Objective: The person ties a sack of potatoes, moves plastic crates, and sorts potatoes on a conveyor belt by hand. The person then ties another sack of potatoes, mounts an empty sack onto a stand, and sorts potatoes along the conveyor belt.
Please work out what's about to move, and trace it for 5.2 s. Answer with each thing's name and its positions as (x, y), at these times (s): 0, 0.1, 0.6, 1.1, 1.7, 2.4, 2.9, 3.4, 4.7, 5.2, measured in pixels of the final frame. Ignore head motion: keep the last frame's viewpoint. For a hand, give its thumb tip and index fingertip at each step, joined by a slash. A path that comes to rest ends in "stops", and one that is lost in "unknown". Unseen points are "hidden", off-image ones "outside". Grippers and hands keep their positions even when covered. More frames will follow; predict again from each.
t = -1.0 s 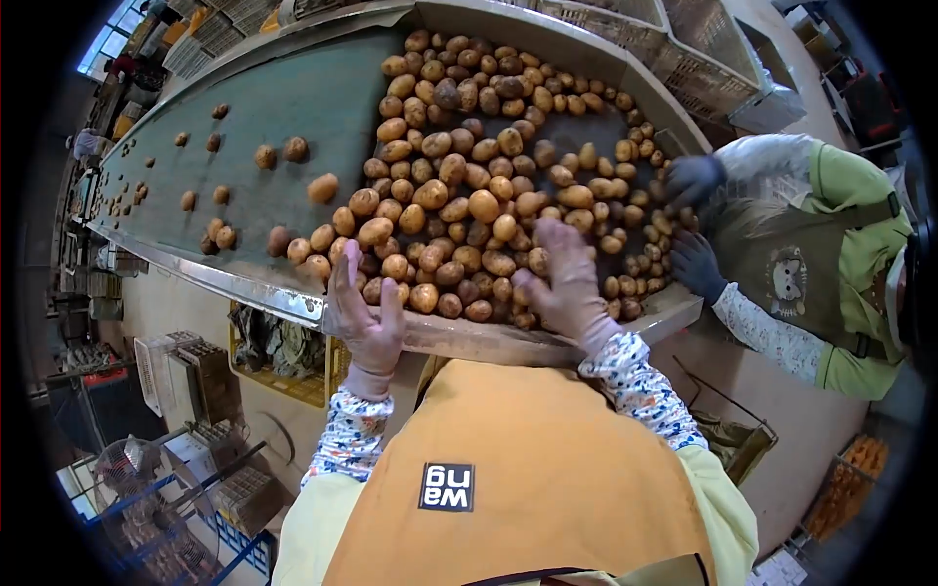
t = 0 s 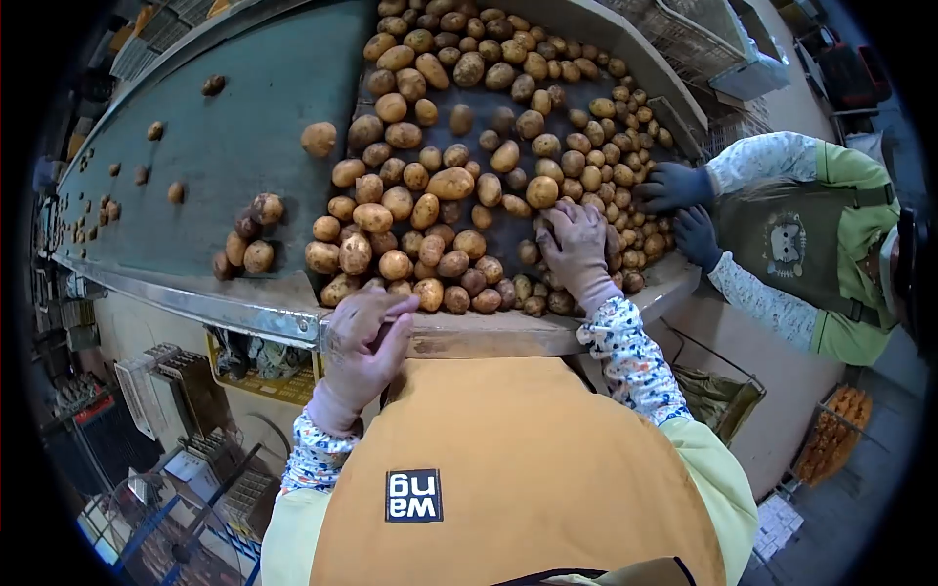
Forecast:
blemished yellow potato: (469, 69) (469, 69) (469, 69) (469, 69) (469, 69) (434, 74) hidden hidden hidden hidden
large oblong yellow potato: (450, 183) (450, 183) (450, 183) (450, 183) (486, 155) (480, 141) (480, 141) hidden hidden hidden
left hand: (412, 322)/(407, 307) (431, 327)/(421, 318) (458, 244)/(461, 208) (460, 239)/(458, 208) (543, 281)/(541, 256) (626, 247)/(618, 210) (403, 254)/(396, 209) (276, 187)/(270, 146) (149, 181)/(151, 152) (234, 302)/(236, 264)
right hand: (533, 246)/(537, 229) (532, 263)/(536, 248) (517, 186)/(518, 182) (515, 188)/(527, 164) (394, 187)/(392, 142) (411, 85)/(408, 62) outside (440, 129)/(440, 102) (371, 148)/(374, 90) (255, 188)/(245, 161)

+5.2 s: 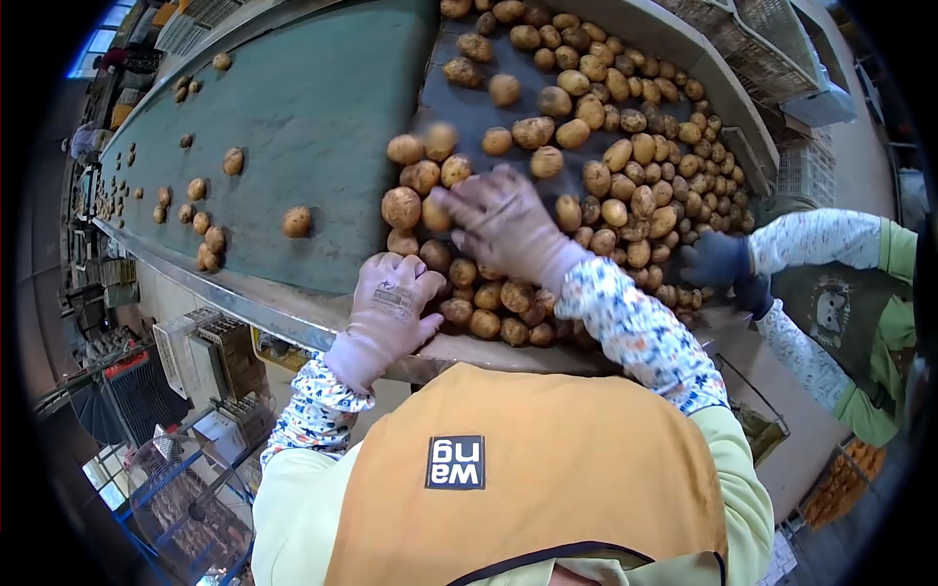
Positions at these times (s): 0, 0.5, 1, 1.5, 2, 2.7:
small brown potato: hidden hidden (374, 233) (442, 211) hidden hidden
left hand: (433, 318)/(439, 285) (417, 289)/(423, 276) (382, 255)/(386, 210) (414, 270)/(439, 224) (394, 249)/(400, 202) (294, 222)/(296, 181)
right hand: (472, 223)/(459, 193) (518, 218)/(506, 193) (496, 224)/(483, 195) (433, 262)/(413, 209) outside (475, 313)/(468, 254)

